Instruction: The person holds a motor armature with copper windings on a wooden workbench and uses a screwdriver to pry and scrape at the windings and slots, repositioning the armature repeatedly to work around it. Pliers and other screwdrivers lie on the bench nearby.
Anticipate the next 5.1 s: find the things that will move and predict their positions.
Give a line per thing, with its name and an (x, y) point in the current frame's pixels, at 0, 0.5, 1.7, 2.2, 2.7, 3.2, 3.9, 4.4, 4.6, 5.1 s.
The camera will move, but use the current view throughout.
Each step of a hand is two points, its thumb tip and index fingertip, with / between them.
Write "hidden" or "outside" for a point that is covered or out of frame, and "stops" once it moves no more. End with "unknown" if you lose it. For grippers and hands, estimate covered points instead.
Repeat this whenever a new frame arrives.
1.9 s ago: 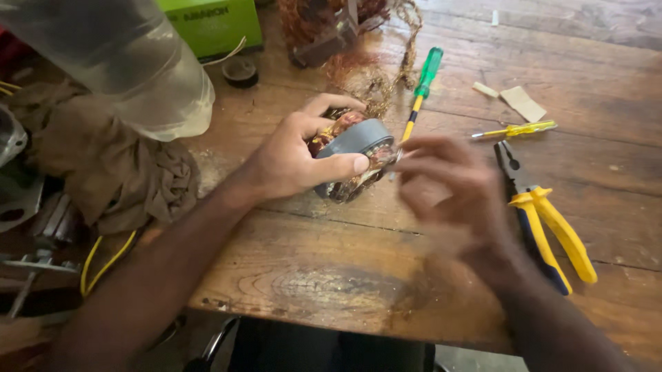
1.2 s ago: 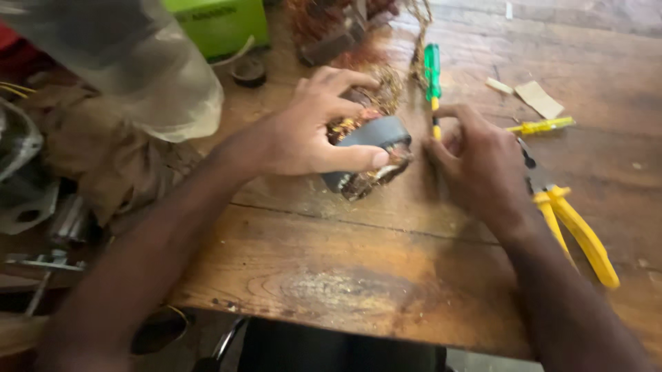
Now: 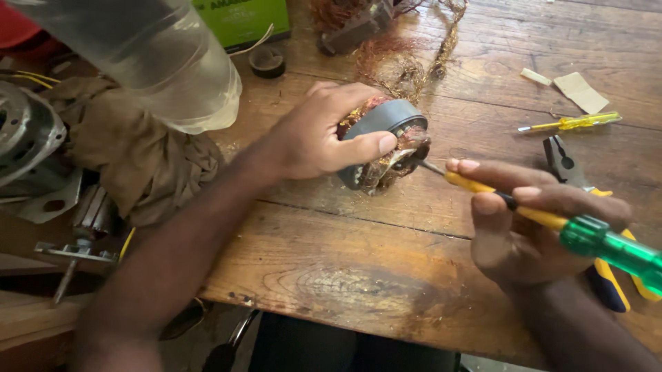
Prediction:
gray motor armature with copper windings: (383, 137) (383, 139) (382, 139) (385, 144) (386, 144) (383, 145) (370, 139) (370, 146) stops
green-handled screwdriver with yellow shaft: (559, 224) (485, 211) (510, 181) (490, 216) (478, 223) (504, 198) (513, 242) (534, 231) (526, 233) (498, 242)
left hand: (385, 146)/(387, 109) (386, 147)/(387, 121) (384, 155)/(387, 123) (384, 165)/(395, 109) (382, 163)/(390, 87) (378, 169)/(407, 106) (363, 162)/(392, 95) (358, 168)/(384, 99) (356, 171)/(382, 119) (360, 169)/(385, 101)
right hand: (477, 192)/(515, 181) (426, 181)/(451, 177) (445, 155)/(465, 162) (437, 185)/(436, 159) (433, 193)/(431, 167) (446, 167)/(436, 181) (460, 188)/(465, 192) (486, 173)/(472, 181) (481, 175)/(468, 183) (449, 185)/(455, 193)

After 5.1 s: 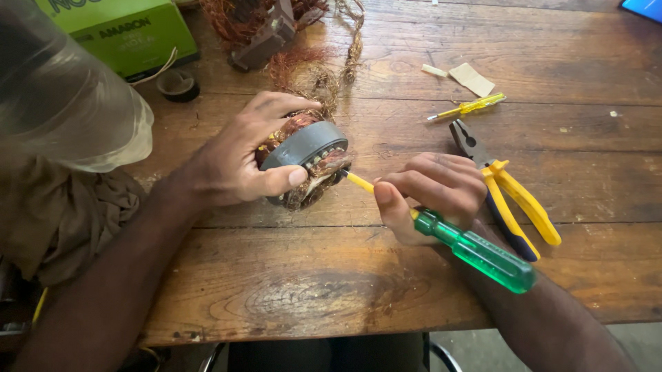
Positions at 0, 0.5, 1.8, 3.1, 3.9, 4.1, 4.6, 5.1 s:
gray motor armature with copper windings: (303, 153) (309, 154) (321, 148) (317, 149) (316, 149) (317, 149) (316, 149) (323, 156)
green-handled screwdriver with yellow shaft: (427, 222) (445, 232) (446, 170) (428, 200) (453, 142) (462, 141) (458, 164) (462, 147)
left hand: (296, 178)/(310, 109) (303, 180)/(310, 109) (327, 173)/(322, 114) (317, 183)/(331, 156) (319, 183)/(336, 138) (319, 181)/(325, 110) (315, 185)/(336, 149) (321, 200)/(342, 153)
right hand: (379, 178)/(387, 185) (402, 175)/(417, 199) (402, 140)/(387, 173) (374, 159)/(373, 159) (405, 121)/(387, 143) (413, 122)/(401, 148) (402, 132)/(393, 143) (409, 126)/(397, 153)

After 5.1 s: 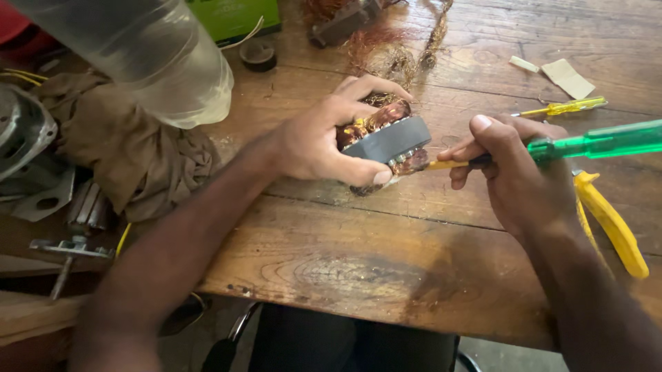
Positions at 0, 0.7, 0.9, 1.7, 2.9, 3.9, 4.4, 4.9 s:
gray motor armature with copper windings: (385, 142) (372, 133) (372, 133) (378, 131) (371, 133) (374, 133) (375, 132) (381, 135)
green-handled screwdriver with yellow shaft: (540, 152) (497, 231) (484, 227) (461, 218) (510, 192) (539, 201) (507, 193) (540, 141)
left hand: (377, 185)/(404, 141) (367, 162)/(389, 129) (365, 159)/(385, 109) (376, 159)/(388, 112) (358, 163)/(377, 110) (371, 177)/(374, 90) (372, 181)/(391, 86) (379, 192)/(405, 112)
right hand: (482, 122)/(463, 149) (442, 175)/(443, 197) (435, 171)/(438, 185) (422, 189)/(429, 181) (453, 146)/(464, 168) (498, 147)/(500, 181) (458, 146)/(458, 159) (486, 112)/(469, 138)

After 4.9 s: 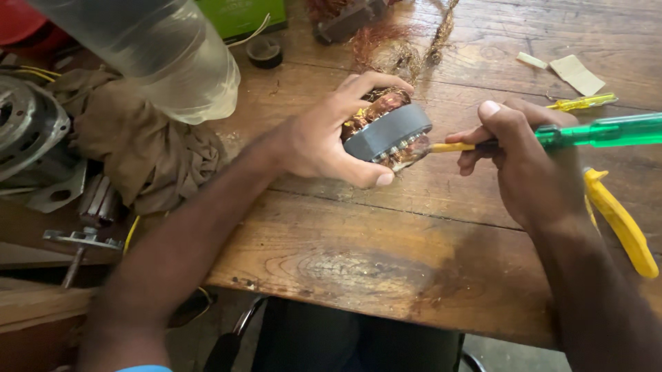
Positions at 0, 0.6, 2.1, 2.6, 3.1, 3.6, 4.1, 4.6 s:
gray motor armature with copper windings: (386, 131) (384, 131) (387, 130) (394, 142) (383, 133) stops
green-handled screwdriver with yellow shaft: (547, 137) (562, 146) (551, 162) (558, 126) (554, 121) (487, 219) (511, 189) (519, 171)
left hand: (383, 188)/(410, 109) (378, 179)/(407, 106) (385, 184)/(406, 91) (384, 202)/(411, 156) (377, 185)/(402, 98) (374, 177)/(402, 92) (373, 178)/(400, 87) (377, 178)/(407, 76)
right hand: (492, 109)/(475, 135) (544, 99)/(515, 134) (505, 127)/(481, 143) (508, 93)/(493, 141) (512, 87)/(498, 130) (434, 180)/(444, 178) (452, 156)/(449, 163) (465, 141)/(444, 153)

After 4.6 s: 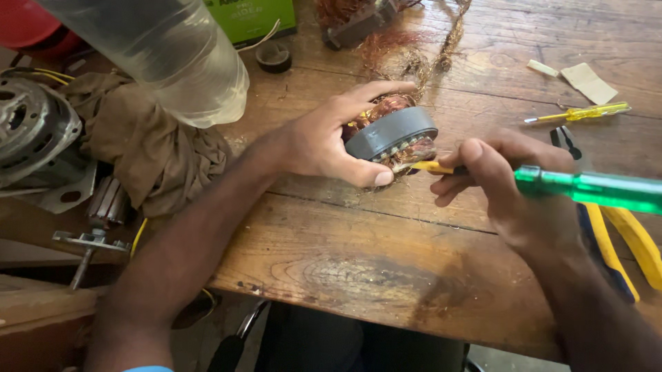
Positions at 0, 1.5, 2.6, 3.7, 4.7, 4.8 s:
green-handled screwdriver with yellow shaft: (529, 180) (499, 221) (511, 180) (523, 201) (536, 171) (541, 177)
left hand: (384, 184)/(415, 82) (368, 184)/(386, 125) (376, 159)/(392, 92) (370, 185)/(390, 121) (367, 186)/(400, 114) (369, 186)/(400, 110)
right hand: (474, 149)/(451, 160) (450, 179)/(462, 187) (455, 151)/(441, 152) (456, 166)/(456, 174) (467, 148)/(450, 161) (472, 143)/(460, 155)

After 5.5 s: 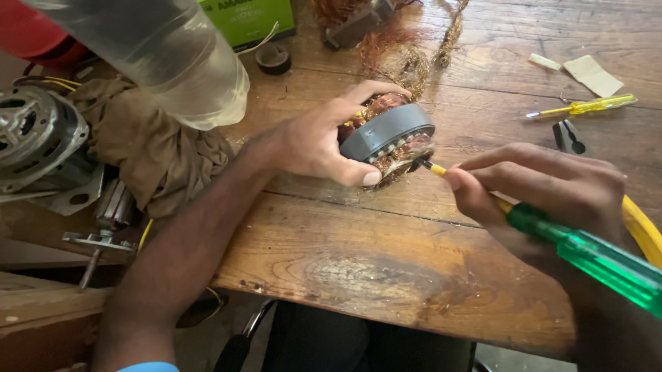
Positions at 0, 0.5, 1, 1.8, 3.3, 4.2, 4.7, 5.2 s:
green-handled screwdriver with yellow shaft: (525, 218) (530, 215) (548, 209) (553, 207) (524, 157) (498, 126) (484, 131) (480, 136)
right hand: (457, 180)/(472, 196) (453, 172)/(467, 185) (469, 163)/(485, 170) (480, 155)/(493, 170) (479, 137)/(463, 151) (475, 126)/(489, 112) (462, 135)/(480, 123) (458, 138)/(475, 120)

